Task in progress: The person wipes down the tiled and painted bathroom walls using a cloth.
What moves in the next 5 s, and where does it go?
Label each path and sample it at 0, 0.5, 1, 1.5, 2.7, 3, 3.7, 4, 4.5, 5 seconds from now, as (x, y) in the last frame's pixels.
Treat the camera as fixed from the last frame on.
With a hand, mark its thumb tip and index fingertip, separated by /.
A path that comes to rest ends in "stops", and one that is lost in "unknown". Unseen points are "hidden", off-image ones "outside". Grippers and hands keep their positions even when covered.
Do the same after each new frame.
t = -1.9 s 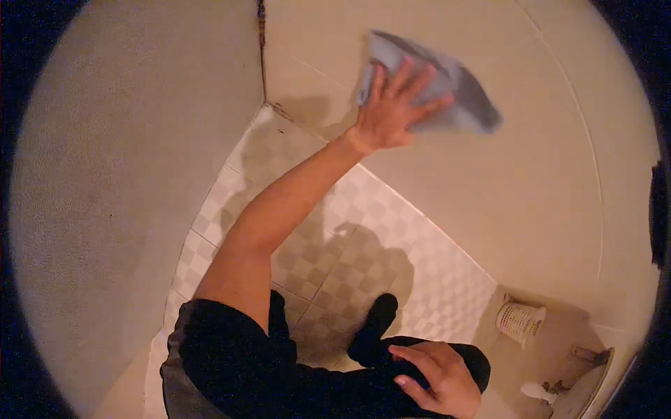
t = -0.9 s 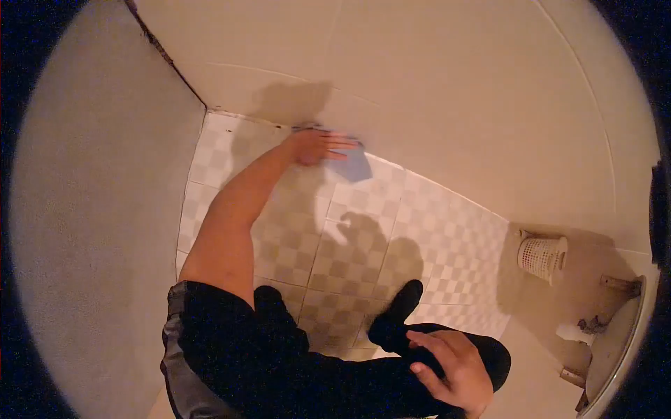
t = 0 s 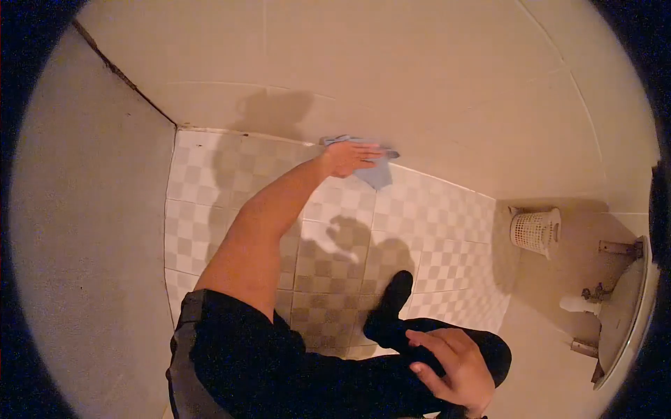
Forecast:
light blue cleaning cloth: (367, 159) (324, 119) (393, 134) (353, 62) (386, 99) outside hidden hidden hidden hidden
left hand: (353, 169)/(374, 164) (303, 131)/(343, 117) (384, 148)/(415, 140) (326, 87)/(384, 60) (359, 115)/(412, 93) (417, 16)/outside unknown
right hand: (413, 367)/(413, 333) (425, 369)/(425, 338) (412, 376)/(406, 347) outside (438, 365)/(406, 361) (448, 350)/(430, 343) (430, 321)/(408, 295) (422, 326)/(397, 299) (413, 332)/(408, 314) (424, 333)/(420, 313)

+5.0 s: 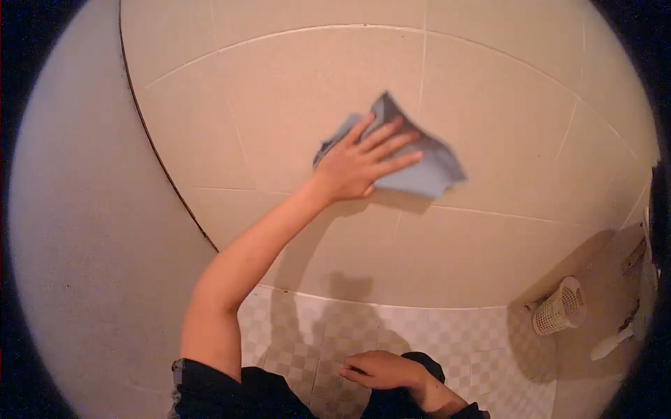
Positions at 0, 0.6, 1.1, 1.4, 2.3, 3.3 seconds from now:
light blue cleaning cloth: (390, 151) (270, 35) (357, 102) (277, 15) outside hidden
left hand: (369, 178)/(417, 153) (284, 74)/(291, 26) (343, 135)/(377, 94) (287, 57)/(294, 2) outside unknown
right hand: (342, 375)/(352, 372) (349, 378)/(356, 375) (346, 380)/(353, 377) (351, 364)/(356, 362) (443, 375)/(441, 383) (585, 292)/(578, 317)

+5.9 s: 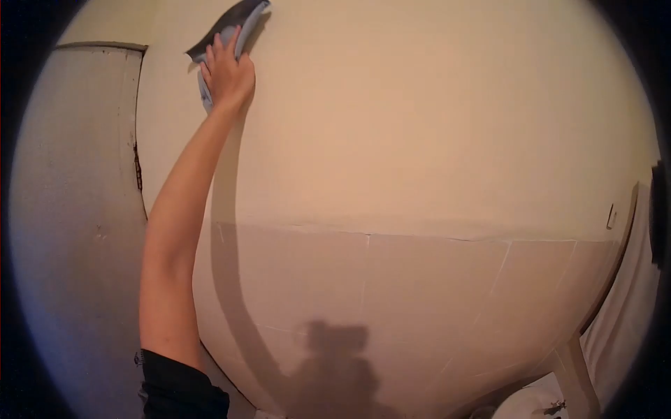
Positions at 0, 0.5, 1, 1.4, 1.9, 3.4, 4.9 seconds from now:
light blue cleaning cloth: hidden hidden hidden (383, 185) outside (526, 59) (534, 40)

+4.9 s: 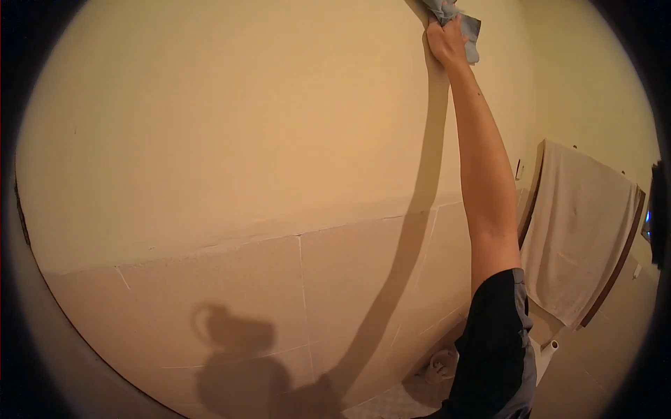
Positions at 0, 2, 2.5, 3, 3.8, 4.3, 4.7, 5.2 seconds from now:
light blue cleaning cloth: (456, 21) hidden hidden (369, 49) (338, 151) (425, 145) (386, 221) (331, 241)

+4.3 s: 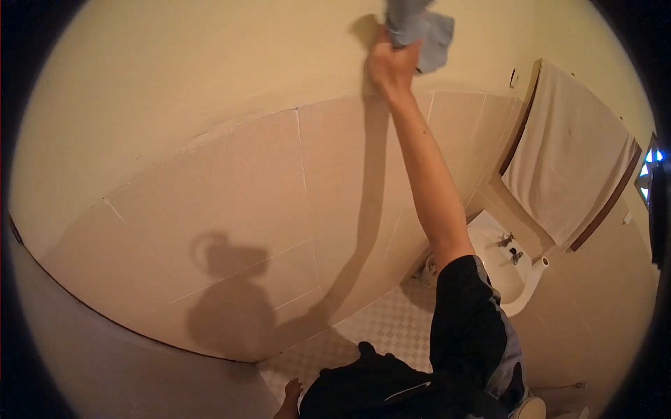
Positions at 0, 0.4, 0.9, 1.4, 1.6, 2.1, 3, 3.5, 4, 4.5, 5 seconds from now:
light blue cleaning cloth: (417, 29) (381, 97) (325, 119) (421, 96) (334, 129) (395, 159) (405, 154) (317, 248) (395, 167) (412, 176) (375, 172)
left hand: (305, 381)/(305, 377) (306, 382)/(303, 379) (304, 388)/(301, 379) (301, 367)/(301, 364) (307, 369)/(308, 366) (311, 365)/(312, 362) (308, 362)/(310, 361) (309, 363)/(312, 363) (310, 360)/(312, 359) (324, 359)/(324, 358) (333, 375)/(333, 373)
right hand: (378, 39)/(402, 12) (363, 113)/(380, 72) (309, 156)/(318, 95) (378, 105)/(383, 95) (315, 166)/(322, 117) (355, 186)/(362, 164) (360, 186)/(368, 169) (304, 269)/(309, 236) (362, 187)/(362, 177) (393, 190)/(410, 161) (365, 208)/(367, 158)

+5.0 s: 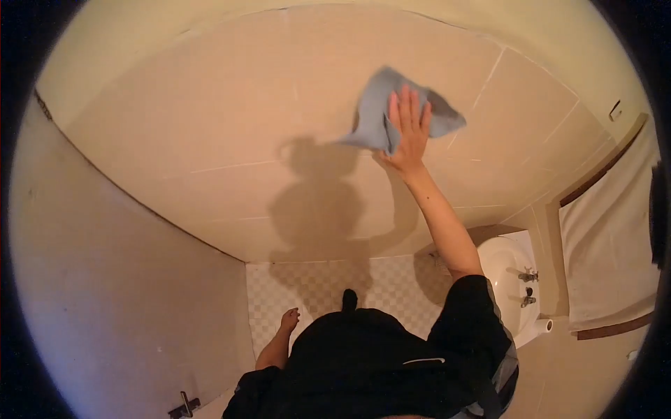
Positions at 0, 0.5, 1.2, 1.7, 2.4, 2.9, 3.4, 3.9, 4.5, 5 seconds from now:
light blue cleaning cloth: (401, 112) (383, 86) (360, 146) (335, 186) (343, 214) (374, 195) (404, 198) (365, 173) (334, 219) (344, 216)
left hand: (295, 308)/(298, 306) (289, 350)/(292, 349) (292, 354)/(295, 352) (302, 315)/(304, 313) (293, 296)/(291, 292) (306, 299)/(304, 295) (282, 298)/(281, 294) stops
right hand: (372, 147)/(399, 93) (344, 118)/(380, 66) (332, 170)/(352, 133) (330, 197)/(326, 173) (336, 226)/(336, 205) (368, 201)/(369, 192) (388, 198)/(406, 193) (357, 174)/(367, 164) (331, 226)/(324, 214) (337, 225)/(339, 210)

